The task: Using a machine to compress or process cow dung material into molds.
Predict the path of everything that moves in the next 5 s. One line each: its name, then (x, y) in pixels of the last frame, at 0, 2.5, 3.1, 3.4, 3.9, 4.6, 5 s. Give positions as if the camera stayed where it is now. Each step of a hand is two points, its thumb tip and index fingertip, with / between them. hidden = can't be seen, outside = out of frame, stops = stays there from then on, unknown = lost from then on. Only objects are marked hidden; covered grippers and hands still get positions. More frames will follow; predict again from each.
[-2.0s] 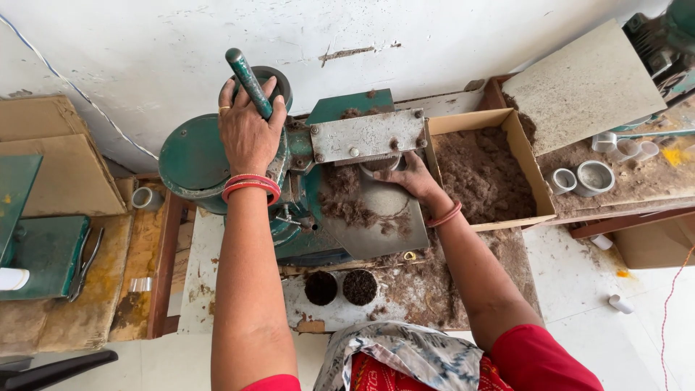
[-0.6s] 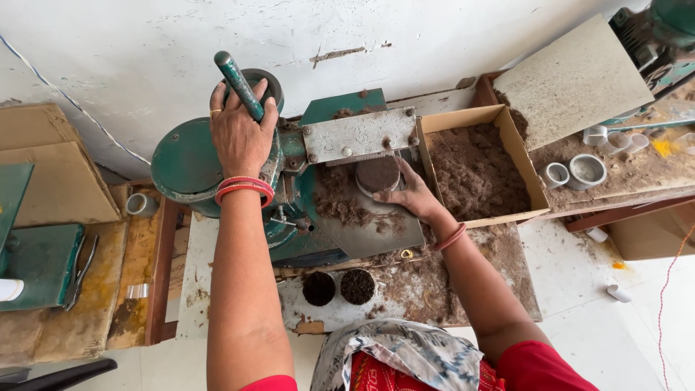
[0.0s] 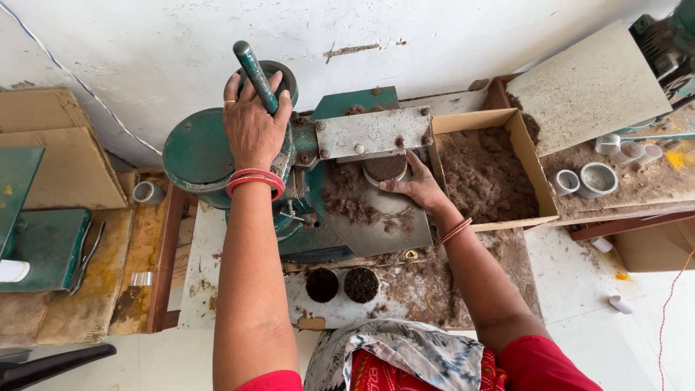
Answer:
metal cup mold of brown fibre: (321, 286) (327, 272) (329, 218) (444, 183) (449, 198) (410, 184) (405, 170)
left hand: (285, 95)/(279, 76) (294, 78)/(284, 76) (294, 75)/(288, 59) (294, 77)/(286, 60) (299, 78)/(291, 60) (299, 83)/(293, 65) (300, 84)/(294, 66)
right hand: (385, 185)/(404, 150) (327, 296)/(315, 264) (320, 241)/(311, 202) (424, 189)/(435, 163) (425, 222)/(431, 187) (405, 213)/(421, 163) (400, 198)/(418, 149)

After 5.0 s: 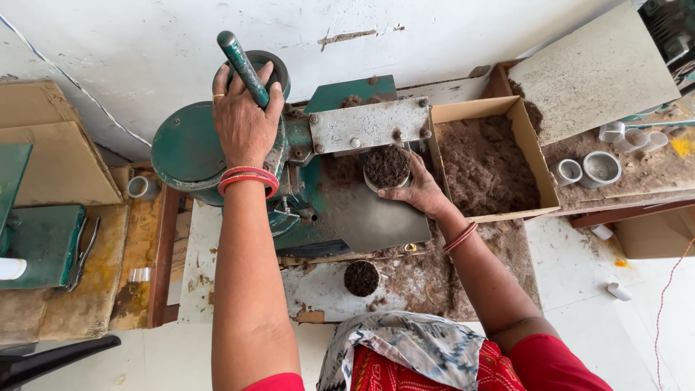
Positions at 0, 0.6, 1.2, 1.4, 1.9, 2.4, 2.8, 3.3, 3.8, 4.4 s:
right hand: (381, 196)/(400, 146) (380, 180)/(410, 142) (380, 179)/(392, 144) (393, 197)/(403, 153) (382, 190)/(395, 151) (379, 174)/(393, 148) (380, 182)/(380, 158) (384, 197)/(393, 157) (383, 179)/(386, 148) (382, 179)/(388, 145)

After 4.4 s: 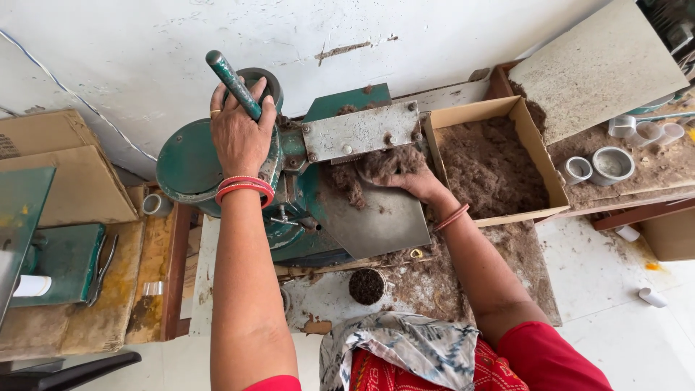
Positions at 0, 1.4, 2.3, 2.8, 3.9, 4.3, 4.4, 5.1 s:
right hand: (380, 183)/(385, 149) (373, 174)/(379, 141) (375, 193)/(387, 150) (369, 174)/(369, 145) (374, 187)/(390, 147) (371, 173)/(375, 143) (374, 182)/(379, 147) (377, 191)/(391, 153)

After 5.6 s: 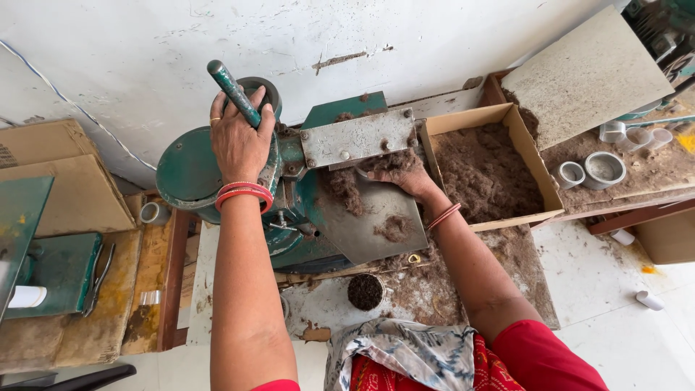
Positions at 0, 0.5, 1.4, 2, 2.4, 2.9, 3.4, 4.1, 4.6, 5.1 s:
metal cup mold of brown fibre: (376, 167) (388, 188) (384, 187) (377, 169) (376, 167) (381, 187) (373, 176) (375, 179) (375, 180) (372, 169)
right hand: (370, 178)/(376, 153) (432, 202)/(433, 170) (378, 213)/(396, 162) (370, 185)/(387, 152) (371, 173)/(377, 148) (379, 217)/(387, 164) (370, 193)/(381, 157) (376, 198)/(385, 161) (374, 202)/(391, 162) (370, 180)/(383, 156)

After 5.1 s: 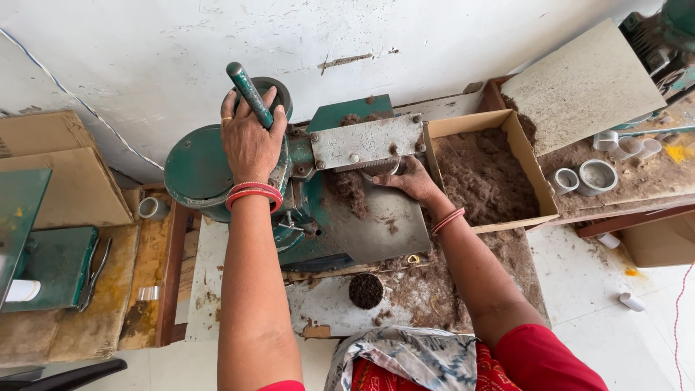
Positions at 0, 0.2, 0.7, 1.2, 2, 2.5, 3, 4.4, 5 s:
metal cup mold of brown fibre: (379, 168) (381, 166) (385, 185) (380, 175) (385, 190) (381, 178) (378, 168) (378, 168) (386, 185)
right hand: (379, 179)/(391, 156) (377, 171)/(380, 151) (389, 214)/(394, 165) (380, 191)/(401, 156) (391, 212)/(396, 169) (381, 197)/(398, 158) (375, 173)/(380, 154) (375, 172)/(378, 154) (390, 216)/(398, 167)

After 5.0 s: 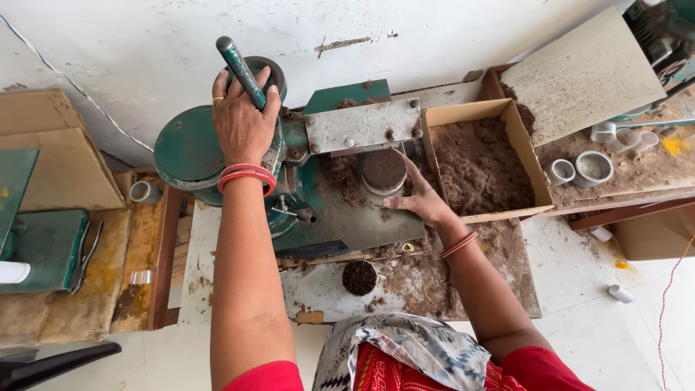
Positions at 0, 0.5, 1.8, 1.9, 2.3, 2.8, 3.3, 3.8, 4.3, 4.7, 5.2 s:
metal cup mold of brown fibre: (383, 172) (377, 161) (374, 161) (374, 159) (376, 155) (378, 168) (376, 156) (380, 175) (376, 164) (375, 155) (381, 178)
right hand: (386, 203)/(396, 153) (376, 173)/(399, 141) (375, 177)/(388, 142) (376, 172)/(386, 140) (378, 165)/(387, 138) (377, 192)/(390, 148) (373, 163)/(382, 140) (385, 199)/(392, 155) (375, 183)/(395, 145) (371, 161)/(375, 142) (386, 203)/(390, 158)

